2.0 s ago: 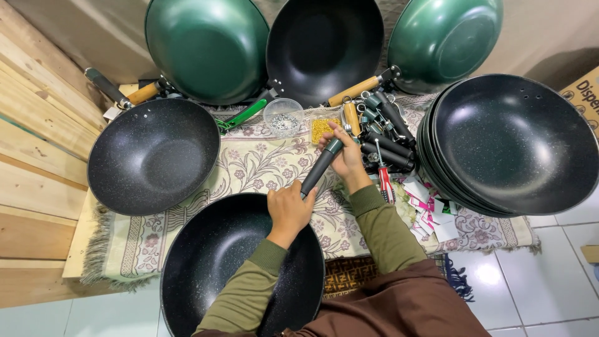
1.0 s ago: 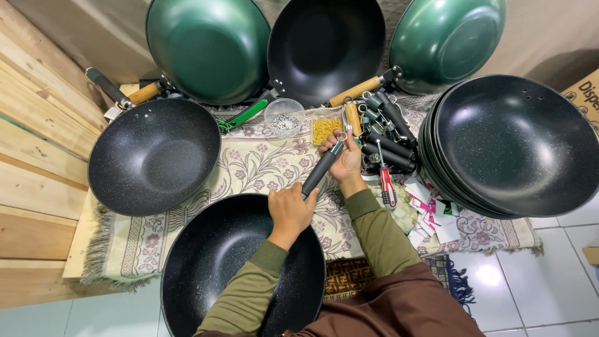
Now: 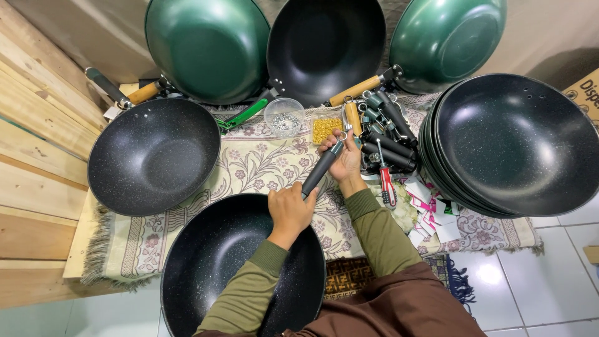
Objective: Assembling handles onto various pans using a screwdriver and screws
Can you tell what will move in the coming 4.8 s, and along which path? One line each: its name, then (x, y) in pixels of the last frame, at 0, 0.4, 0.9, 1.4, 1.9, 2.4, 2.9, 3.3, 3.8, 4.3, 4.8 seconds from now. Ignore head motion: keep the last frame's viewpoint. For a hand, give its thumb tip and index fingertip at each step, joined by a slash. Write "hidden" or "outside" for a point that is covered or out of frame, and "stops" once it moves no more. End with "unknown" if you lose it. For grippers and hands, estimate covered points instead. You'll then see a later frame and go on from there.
right hand: (354, 128)/(340, 131) (350, 129)/(342, 135) (343, 127)/(332, 129) (339, 128)/(334, 127) (342, 126)/(327, 127) (337, 125)/(326, 136) (352, 127)/(340, 135) (354, 128)/(343, 134) (351, 127)/(342, 134) (349, 126)/(342, 134) (349, 127)/(334, 128)

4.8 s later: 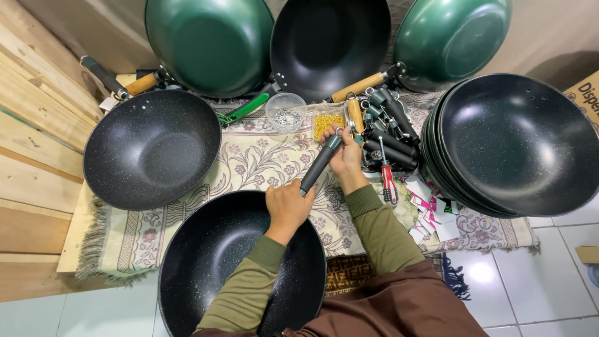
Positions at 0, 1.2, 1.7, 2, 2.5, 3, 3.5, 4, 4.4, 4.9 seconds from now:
right hand: (351, 124)/(336, 125) (349, 125)/(339, 130) (349, 124)/(339, 119) (344, 126)/(334, 126) (343, 126)/(332, 125) (337, 130)/(337, 126) (341, 126)/(332, 122) (349, 130)/(331, 121) (353, 129)/(334, 127) (350, 125)/(335, 129)

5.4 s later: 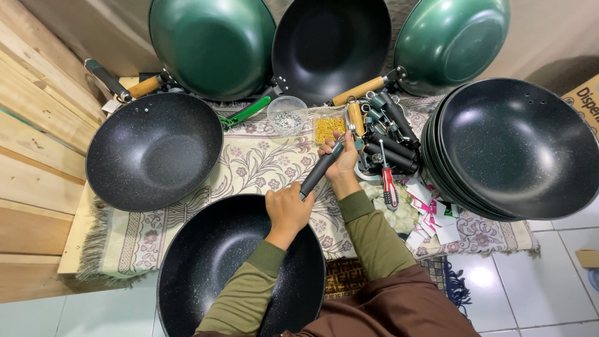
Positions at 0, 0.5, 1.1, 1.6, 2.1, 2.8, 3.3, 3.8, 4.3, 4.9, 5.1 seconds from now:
right hand: (353, 129)/(338, 131) (356, 131)/(339, 134) (353, 129)/(340, 135) (351, 134)/(339, 134) (360, 135)/(342, 140) (345, 131)/(335, 133) (338, 134)/(334, 125) (346, 128)/(333, 115) (339, 130)/(332, 125) stops

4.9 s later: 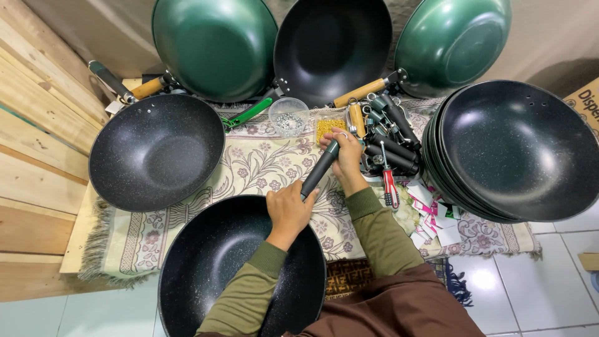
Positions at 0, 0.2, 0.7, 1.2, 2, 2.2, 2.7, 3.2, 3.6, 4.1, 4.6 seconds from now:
right hand: (335, 133)/(335, 127) (338, 132)/(336, 127) (355, 132)/(340, 132) (344, 128)/(333, 129) (336, 129)/(323, 127) (337, 129)/(323, 128) (336, 130)/(326, 132) (353, 129)/(332, 121) (355, 130)/(341, 130) (350, 128)/(335, 132) (350, 126)/(339, 135)

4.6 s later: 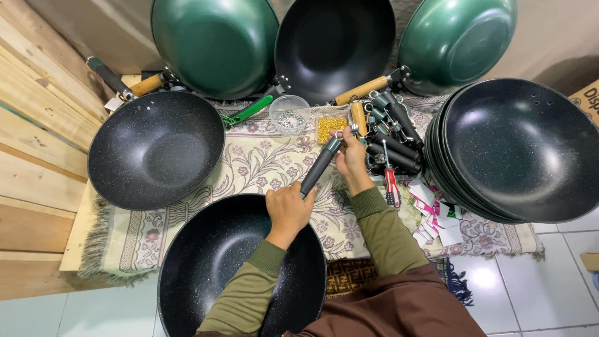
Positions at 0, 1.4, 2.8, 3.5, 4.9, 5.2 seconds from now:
right hand: (351, 125)/(341, 134) (352, 127)/(337, 130) (338, 128)/(341, 129) (337, 126)/(336, 127) (352, 134)/(335, 121) (351, 131)/(338, 122)

